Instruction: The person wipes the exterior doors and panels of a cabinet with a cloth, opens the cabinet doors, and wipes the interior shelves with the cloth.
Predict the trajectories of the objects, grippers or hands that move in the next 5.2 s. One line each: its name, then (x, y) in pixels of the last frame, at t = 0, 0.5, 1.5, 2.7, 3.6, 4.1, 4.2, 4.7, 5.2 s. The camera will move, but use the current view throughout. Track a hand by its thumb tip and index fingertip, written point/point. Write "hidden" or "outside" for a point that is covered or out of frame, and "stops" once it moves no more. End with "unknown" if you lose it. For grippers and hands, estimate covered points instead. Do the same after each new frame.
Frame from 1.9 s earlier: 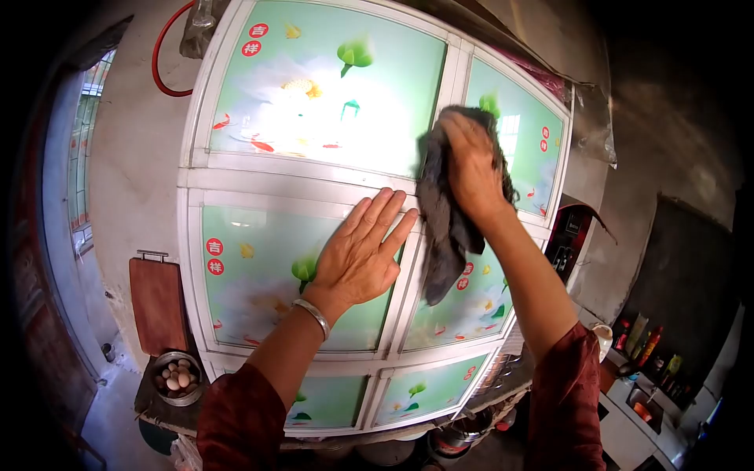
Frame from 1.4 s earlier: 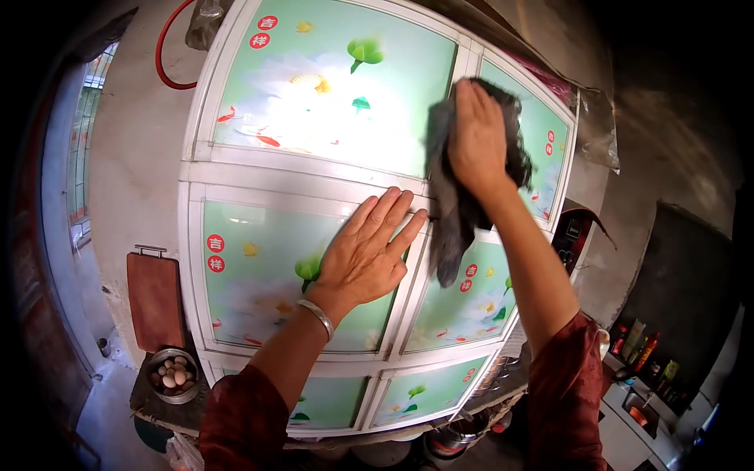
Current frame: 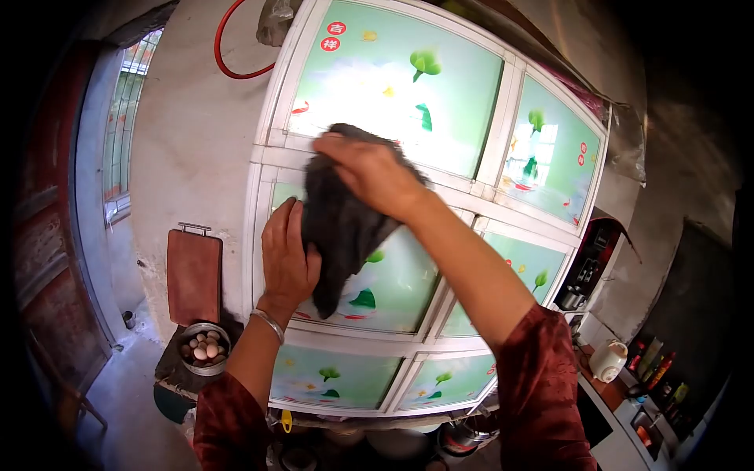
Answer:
dark grey cloth: (348, 206) (386, 224) (459, 249) (482, 253) (548, 258) (556, 265) (566, 267) (571, 220) (583, 202)
left hand: (307, 244)/(296, 202) (313, 249)/(308, 210) (311, 248)/(303, 213) (317, 245)/(306, 208) (320, 246)/(311, 209) stops
right hand: (344, 172)/(322, 146) (378, 187)/(356, 164) (456, 205)/(448, 185) (491, 216)/(486, 199) (540, 233)/(542, 218) (569, 237)/(574, 224) (578, 239)/(582, 226) (592, 191)/(598, 180) (595, 167)/(603, 150)

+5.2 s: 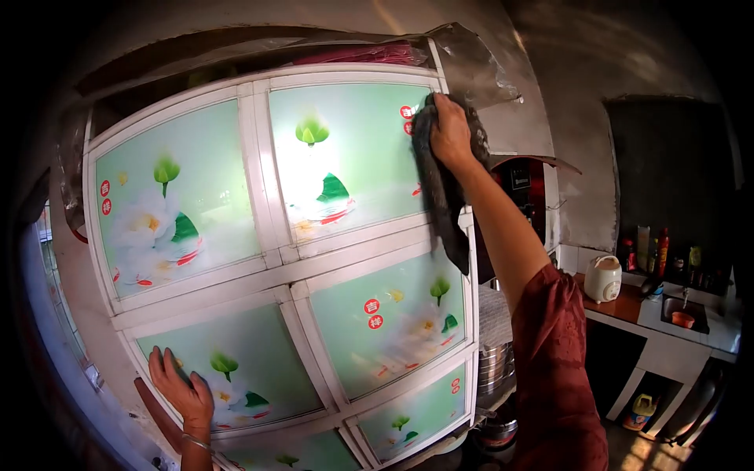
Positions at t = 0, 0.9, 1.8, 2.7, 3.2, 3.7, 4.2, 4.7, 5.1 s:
dark grey cloth: (445, 171) (468, 323) (191, 402) (85, 240) (148, 345) (273, 116) (305, 134) (394, 219) (474, 363)
left hand: (190, 372)/(165, 350) (191, 375)/(166, 350) (202, 419)/(173, 381) (181, 405)/(148, 387) (185, 404)/(149, 386) (186, 404)/(148, 388) (186, 404)/(149, 387) (185, 401)/(149, 386) (213, 407)/(179, 386)
right hand: (439, 122)/(437, 96) (484, 279)/(481, 263) (190, 406)/(166, 380) (96, 251)/(75, 242) (174, 342)/(140, 331) (288, 131)/(277, 99) (331, 146)/(309, 114) (416, 233)/(393, 208) (482, 356)/(482, 344)

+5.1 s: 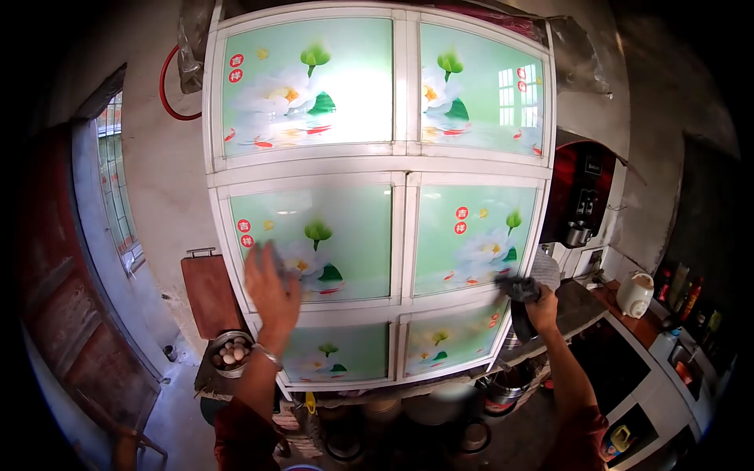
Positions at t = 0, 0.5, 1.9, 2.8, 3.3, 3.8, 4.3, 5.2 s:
dark grey cloth: (520, 299) (527, 372) (469, 170) (353, 166) (296, 173) (352, 173) (280, 175) (439, 169)
left hand: (291, 272)/(266, 244) (407, 258)/(391, 244) (362, 280)/(352, 252) (362, 292)/(347, 253) (330, 290)/(312, 257) (330, 296)/(311, 259) (332, 296)/(312, 258) (335, 296)/(317, 257)
right hand: (528, 295)/(531, 284) (525, 376)/(521, 366) (473, 173)/(466, 155) (374, 168)/(362, 155) (324, 169)/(319, 164) (375, 174)/(366, 157) (298, 182)/(290, 170) (465, 176)/(452, 151)

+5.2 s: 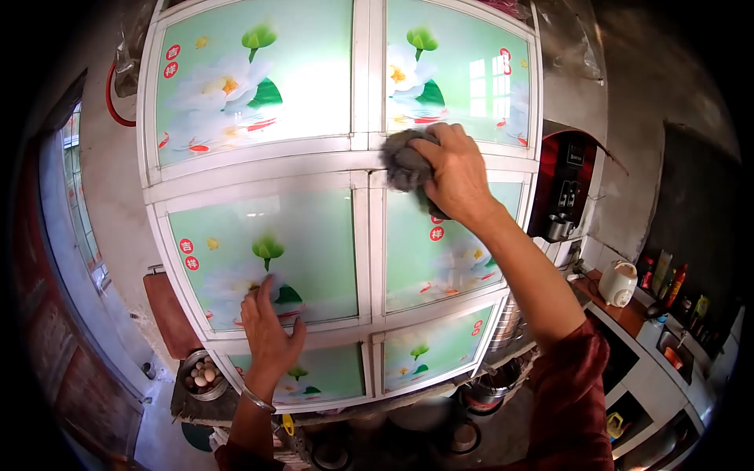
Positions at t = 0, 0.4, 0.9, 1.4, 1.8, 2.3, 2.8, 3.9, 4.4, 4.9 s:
dark grey cloth: (410, 165) (392, 167) (410, 175) (530, 173) (499, 191) (478, 189) (409, 180) (338, 193) (289, 211) (263, 209)
right hand: (442, 173)/(425, 143) (418, 172)/(411, 146) (425, 183)/(425, 150) (528, 182)/(535, 157) (501, 199)/(502, 174) (486, 199)/(486, 174) (420, 191)/(427, 163) (343, 208)/(333, 172) (307, 220)/(286, 189) (287, 220)/(264, 189)

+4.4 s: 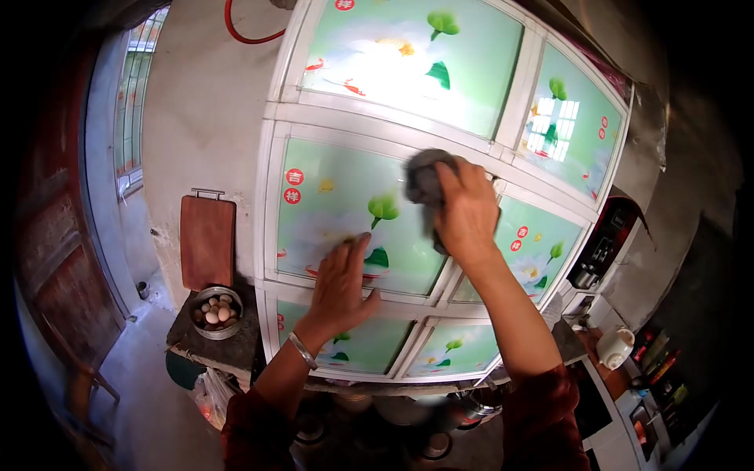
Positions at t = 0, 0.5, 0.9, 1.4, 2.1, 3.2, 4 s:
dark grey cloth: (429, 184) (405, 173) (451, 186) (438, 184) (261, 210) (255, 151) (245, 233)
left hand: (374, 289)/(366, 235) (372, 294)/(365, 239) (369, 292)/(364, 237) (368, 294)/(364, 239) (292, 329)/(295, 313) (217, 380)/(219, 375) (180, 424)/(181, 420)
right hand: (439, 198)/(437, 164) (420, 190)/(416, 156) (455, 205)/(470, 172) (439, 198)/(460, 170) (266, 222)/(258, 196) (270, 162)/(253, 139) (258, 232)/(256, 230)

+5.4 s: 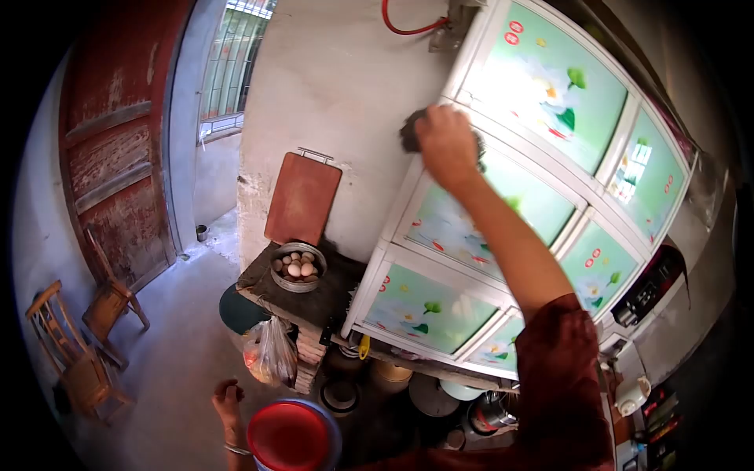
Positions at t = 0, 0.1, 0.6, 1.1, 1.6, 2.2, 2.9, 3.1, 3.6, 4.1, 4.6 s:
dark grey cloth: (422, 132) (390, 205) (444, 369) (469, 455) (526, 374) (552, 288) (586, 225) (570, 221) (517, 287) (554, 294) (561, 258)
left hand: (231, 386)/(235, 381) (242, 378)/(247, 373) (342, 331)/(347, 326) (522, 288)/(524, 268) (521, 285)/(526, 272) (520, 286)/(526, 273) (519, 283)/(526, 274) (516, 284)/(528, 274) (483, 276)/(493, 273) (470, 287)/(479, 283) (477, 287)/(483, 278)
right hand: (424, 145)/(422, 140) (398, 213)/(397, 209) (446, 378)/(445, 363) (469, 454)/(473, 445) (525, 382)/(537, 366) (554, 299)/(562, 281) (589, 240)/(605, 217) (578, 231)/(589, 208) (523, 302)/(534, 283) (555, 302)/(565, 282) (560, 271)/(582, 245)

